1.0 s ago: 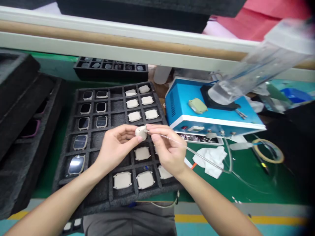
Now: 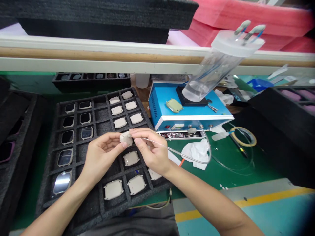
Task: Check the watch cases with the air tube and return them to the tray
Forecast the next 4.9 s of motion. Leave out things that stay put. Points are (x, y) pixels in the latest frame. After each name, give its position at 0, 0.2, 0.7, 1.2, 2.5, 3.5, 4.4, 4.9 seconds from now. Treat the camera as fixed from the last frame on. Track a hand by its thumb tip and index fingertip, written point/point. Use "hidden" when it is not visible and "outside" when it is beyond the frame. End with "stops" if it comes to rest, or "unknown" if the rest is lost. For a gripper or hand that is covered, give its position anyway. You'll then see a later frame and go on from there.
clear air tube: (181, 154) (181, 155) (181, 154) (180, 154) (178, 158) (176, 154) (175, 154) (179, 153)
beige watch case: (126, 138) (126, 139) (126, 138) (126, 138) (117, 153) stops
beige watch case: (87, 132) (87, 132) (87, 132) (87, 132) hidden (126, 142) (124, 143) (125, 139)
left hand: (132, 143)/(125, 138) (131, 144)/(125, 138) (132, 143)/(126, 138) (132, 144)/(125, 137) (88, 136)/(88, 135) (133, 146)/(130, 136) (133, 146)/(131, 137) (133, 143)/(128, 135)
right hand: (137, 139)/(131, 140) (137, 139)/(131, 139) (137, 139)/(131, 139) (137, 139)/(131, 140) (140, 145)/(136, 143) (141, 142)/(135, 140) (140, 142)/(134, 140) (140, 139)/(133, 139)

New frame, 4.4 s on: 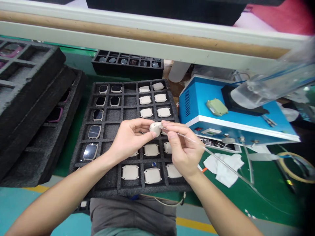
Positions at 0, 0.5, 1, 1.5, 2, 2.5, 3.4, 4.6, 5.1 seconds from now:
clear air tube: (215, 156) (221, 157) (219, 158) (219, 157) (219, 157) (220, 157) (217, 165) (216, 155) (215, 155)
beige watch case: (156, 129) (158, 126) (157, 127) (157, 126) (157, 126) (158, 126) (128, 133) stops
beige watch case: (115, 101) (115, 101) (115, 101) (115, 101) (115, 101) (115, 101) (113, 103) (156, 128) (155, 127)
left hand: (162, 135)/(160, 125) (163, 132)/(157, 123) (163, 133)/(158, 124) (163, 132)/(158, 124) (163, 132)/(157, 123) (163, 132)/(158, 123) (118, 108)/(118, 106) (161, 133)/(159, 122) (160, 133)/(160, 123)

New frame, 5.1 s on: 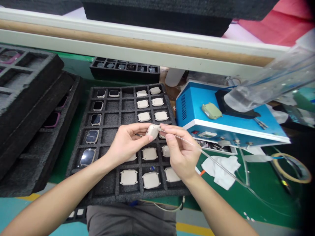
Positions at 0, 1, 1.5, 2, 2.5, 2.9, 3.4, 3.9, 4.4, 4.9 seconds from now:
clear air tube: (212, 159) (215, 160) (216, 160) (215, 160) (213, 160) (214, 160) (212, 161) (214, 168) (216, 167) (216, 163)
beige watch case: (153, 132) (153, 129) (153, 129) (153, 129) (152, 131) (152, 129) (151, 130) (129, 120) (127, 117) (127, 117)
beige watch case: (114, 93) (114, 93) (114, 93) (114, 93) (114, 93) (114, 93) (114, 93) (114, 93) (113, 94) (150, 133)
left hand: (158, 138)/(158, 127) (159, 135)/(157, 124) (158, 135)/(156, 125) (158, 135)/(156, 125) (158, 136)/(156, 126) (158, 135)/(156, 126) (157, 136)/(156, 126) (124, 114)/(131, 113) (123, 94)/(119, 90) (149, 135)/(153, 130)

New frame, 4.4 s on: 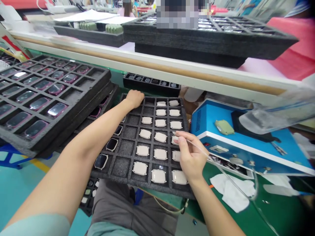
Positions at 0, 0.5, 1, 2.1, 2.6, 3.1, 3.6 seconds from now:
clear air tube: (220, 168) (220, 163) (217, 161) (216, 157) (216, 158) (220, 159) (220, 159)
beige watch case: (139, 98) (166, 133) (164, 130) (167, 129) stops
left hand: (148, 99)/(144, 96) (165, 134)/(169, 132) (167, 135)/(165, 124) (171, 132)/(166, 127) stops

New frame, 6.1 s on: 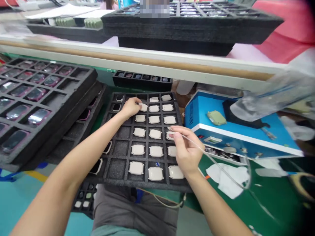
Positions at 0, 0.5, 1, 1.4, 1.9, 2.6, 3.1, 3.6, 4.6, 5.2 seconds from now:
clear air tube: (215, 161) (207, 161) (213, 160) (209, 153) (203, 148) (202, 148) (201, 149) (204, 149) (207, 150) (207, 150)
beige watch case: (146, 115) (140, 108) stops
beige watch case: (96, 167) (93, 168) (139, 131) (156, 122) stops

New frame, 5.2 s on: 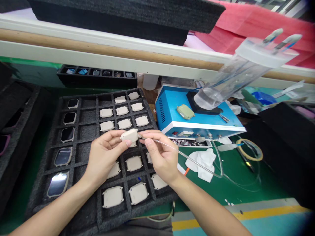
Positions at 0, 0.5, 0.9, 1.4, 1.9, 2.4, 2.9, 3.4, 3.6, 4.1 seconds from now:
clear air tube: (190, 158) (190, 158) (189, 159) (194, 169) (196, 168) (196, 171) (194, 161) (185, 158) stops
beige watch case: (129, 136) (130, 136) (129, 137) (119, 118) (106, 104) stops
beige watch case: (58, 184) (58, 184) (58, 184) (58, 184) (58, 184) (67, 173) (130, 135) (130, 137) stops
left hand: (135, 140)/(128, 133) (134, 140)/(128, 134) (134, 140)/(129, 133) (119, 119)/(115, 114) (83, 139)/(80, 133) (67, 175)/(69, 155) (132, 136)/(128, 131) (133, 142)/(127, 137) stops
right hand: (147, 140)/(142, 138) (147, 140)/(142, 138) (147, 140)/(142, 138) (149, 145)/(144, 143) (149, 146)/(147, 143) (148, 149)/(145, 145) (151, 142)/(147, 139) (148, 142)/(144, 139) stops

